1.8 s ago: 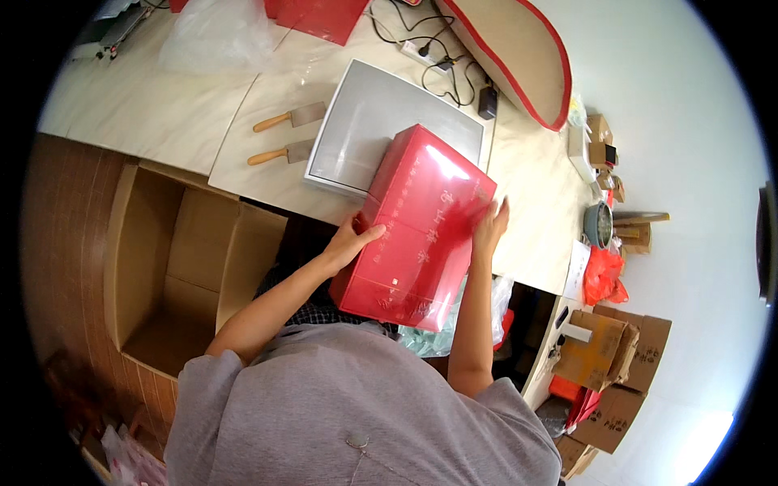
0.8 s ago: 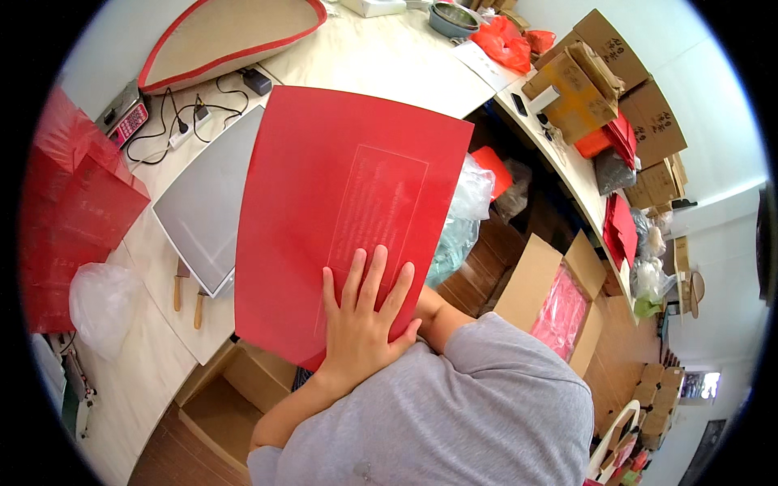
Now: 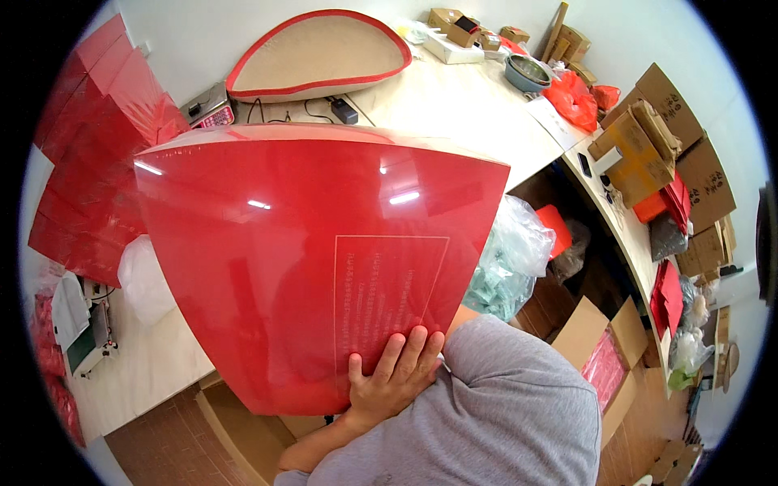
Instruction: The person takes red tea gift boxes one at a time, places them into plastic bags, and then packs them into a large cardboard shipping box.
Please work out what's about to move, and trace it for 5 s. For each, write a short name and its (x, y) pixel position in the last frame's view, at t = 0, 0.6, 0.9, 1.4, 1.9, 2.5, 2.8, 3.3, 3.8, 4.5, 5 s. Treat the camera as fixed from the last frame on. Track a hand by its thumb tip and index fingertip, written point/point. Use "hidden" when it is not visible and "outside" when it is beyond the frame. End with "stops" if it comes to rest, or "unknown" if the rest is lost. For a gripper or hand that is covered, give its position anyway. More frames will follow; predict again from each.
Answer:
red tea gift box: (322, 261) (311, 274) (295, 302) (287, 316) (363, 238) (348, 220) (310, 202) (313, 183) (325, 201) (245, 251) (276, 177)
left hand: (437, 363)/(436, 332) (383, 362)/(295, 323) (348, 379)/(256, 353) (263, 373)/(261, 342) (293, 287)/(327, 257) (293, 297)/(299, 287) (292, 323)/(295, 312) (268, 301)/(268, 283) (284, 308)/(239, 267) (205, 321)/(194, 294) (175, 264)/(168, 270)
right hand: (378, 281)/(368, 290) (341, 288)/(337, 300) (309, 296)/(310, 308) (297, 228)/(307, 236) (382, 161)/(387, 154) (364, 210)/(334, 160) (312, 184)/(287, 142) (319, 121)/(312, 100) (362, 161)/(334, 172) (306, 163)/(279, 169) (334, 126)/(304, 130)

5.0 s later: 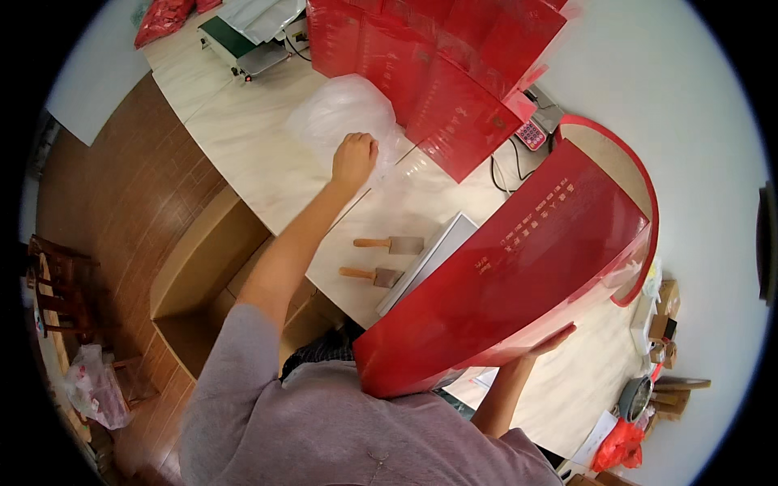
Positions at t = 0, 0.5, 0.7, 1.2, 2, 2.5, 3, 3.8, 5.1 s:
red tea gift box: (511, 273) (508, 274) (500, 277) (481, 287) (437, 297) (425, 282) (457, 302) (459, 309) (383, 303)
clear plastic bag: hidden (346, 122) (369, 107) (339, 125) (294, 88) (274, 137) (343, 208) (241, 65) (348, 152)
bundle of translucent plastic bags: (346, 119) (348, 118) (382, 113) (349, 148) (302, 159) (251, 128) stops
left hand: (375, 158)/(364, 148) (358, 146)/(351, 147) (336, 102)/(332, 105) (304, 64)/(307, 69) outside (229, 158)/(236, 153) (340, 237)/(332, 210) (250, 90)/(248, 78) (306, 126)/(308, 151)
right hand: (572, 330)/(563, 294) (566, 331)/(558, 305) (557, 340)/(553, 312) (545, 354)/(537, 320) (515, 352)/(505, 318) (510, 334)/(493, 299) (529, 357)/(517, 325) (522, 366)/(515, 335) (465, 329)/(445, 307)

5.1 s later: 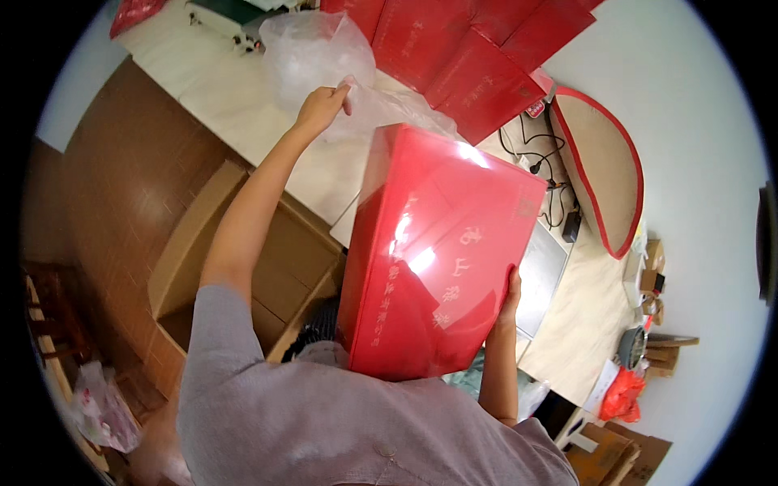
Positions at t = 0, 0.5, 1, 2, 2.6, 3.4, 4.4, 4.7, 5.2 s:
red tea gift box: (438, 255) (390, 253) (432, 248) (345, 246) (295, 266) (325, 241) (309, 253) stops
clear plastic bag: (389, 112) (359, 110) (309, 110) (345, 70) (397, 116) (305, 135) (274, 173) (279, 179) (275, 183)
left hand: (347, 86)/(345, 111) (286, 117)/(279, 119) (324, 15)/(319, 21) outside (334, 46)/(307, 43) (218, 235)/(228, 222) (229, 251)/(238, 240) (222, 256)/(238, 237) (225, 273)/(240, 247)
right hand: (521, 268)/(494, 253) (483, 270)/(459, 240) (516, 255)/(488, 230) (451, 227)/(420, 210) (382, 214)/(350, 199) (415, 211)/(386, 211) (392, 249)/(395, 191) (399, 157)/(403, 129) (398, 131)/(399, 125)

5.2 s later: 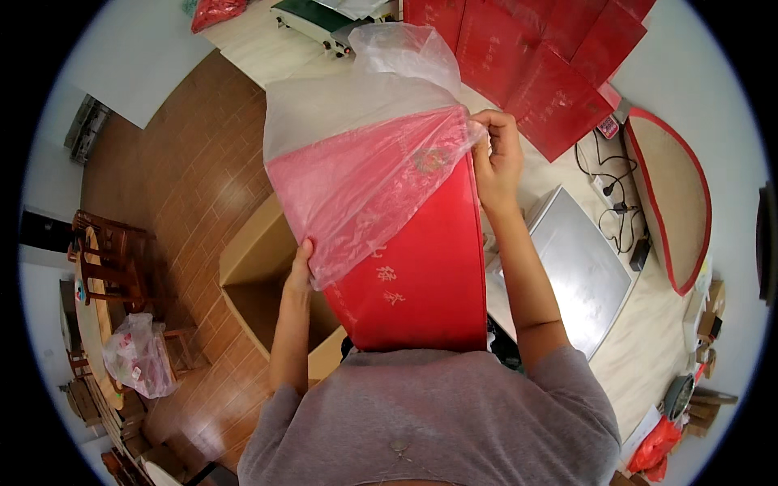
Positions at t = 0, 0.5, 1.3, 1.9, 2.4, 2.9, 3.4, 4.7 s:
red tea gift box: (387, 231) (390, 228) (372, 217) (359, 206) (388, 212) (374, 228) (371, 244) (344, 269)
clear plastic bag: (365, 164) (372, 170) (353, 168) (338, 158) (366, 165) (365, 212) (370, 240) (342, 274)
left hand: (306, 239)/(323, 223) (312, 231)/(327, 225) (331, 227)/(299, 202) (400, 257)/(395, 254) (337, 298)/(339, 296) (308, 251)/(315, 237) (312, 285)/(333, 276) (365, 353)/(376, 345)
right hand: (473, 127)/(474, 122) (473, 184)/(474, 176) (433, 253)/(450, 191) (413, 244)/(456, 171) (460, 221)/(458, 186) (460, 221)/(454, 202) (469, 236)/(470, 235) (370, 217)/(369, 217)

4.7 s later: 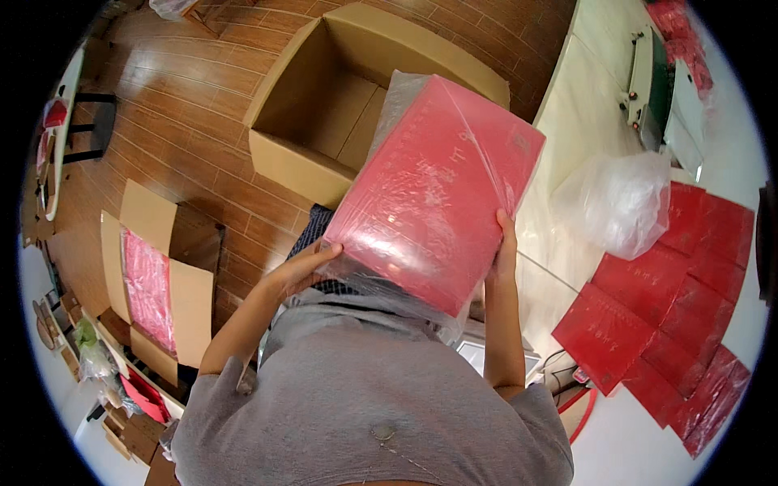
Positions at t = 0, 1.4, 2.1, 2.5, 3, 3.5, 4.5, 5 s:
red tea gift box: (435, 194) (359, 80) (374, 80) stops
clear plastic bag: (432, 197) (361, 83) (377, 82) stops
red tea gift box: (717, 411) (717, 411) (717, 411) (717, 411) (717, 411) (716, 400) (545, 475) (483, 467)
left hand: (342, 250)/(347, 246) (308, 169)/(307, 169) (297, 158)/(295, 161) (327, 155)/(326, 151) (528, 198)/(534, 196) unknown
right hand: (501, 210)/(491, 198) (369, 93)/(379, 75) (434, 134)/(432, 136) (461, 251)/(465, 243) (581, 441)/(586, 437) (684, 460)/(679, 443) (481, 471)/(488, 469) (403, 454)/(415, 440)

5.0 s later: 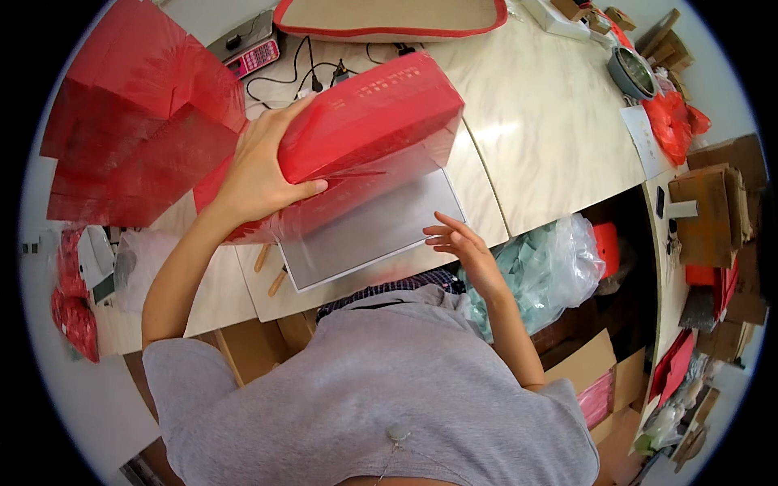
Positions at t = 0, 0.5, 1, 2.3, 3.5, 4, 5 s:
red tea gift box: (340, 146) (338, 163) (314, 172) (331, 167) (252, 203) (318, 155) (220, 195)
left hand: (318, 181)/(311, 96) (335, 209)/(321, 114) (210, 237)/(200, 206) (236, 219)/(226, 190) (165, 286)/(161, 259) (207, 218)/(213, 191) (150, 279)/(159, 267)
right hand: (456, 232)/(438, 214) (508, 145)/(485, 140) (447, 108)/(419, 90) (476, 105)/(449, 92) (339, 153)/(317, 141) (447, 110)/(417, 99) (340, 198)/(318, 132)

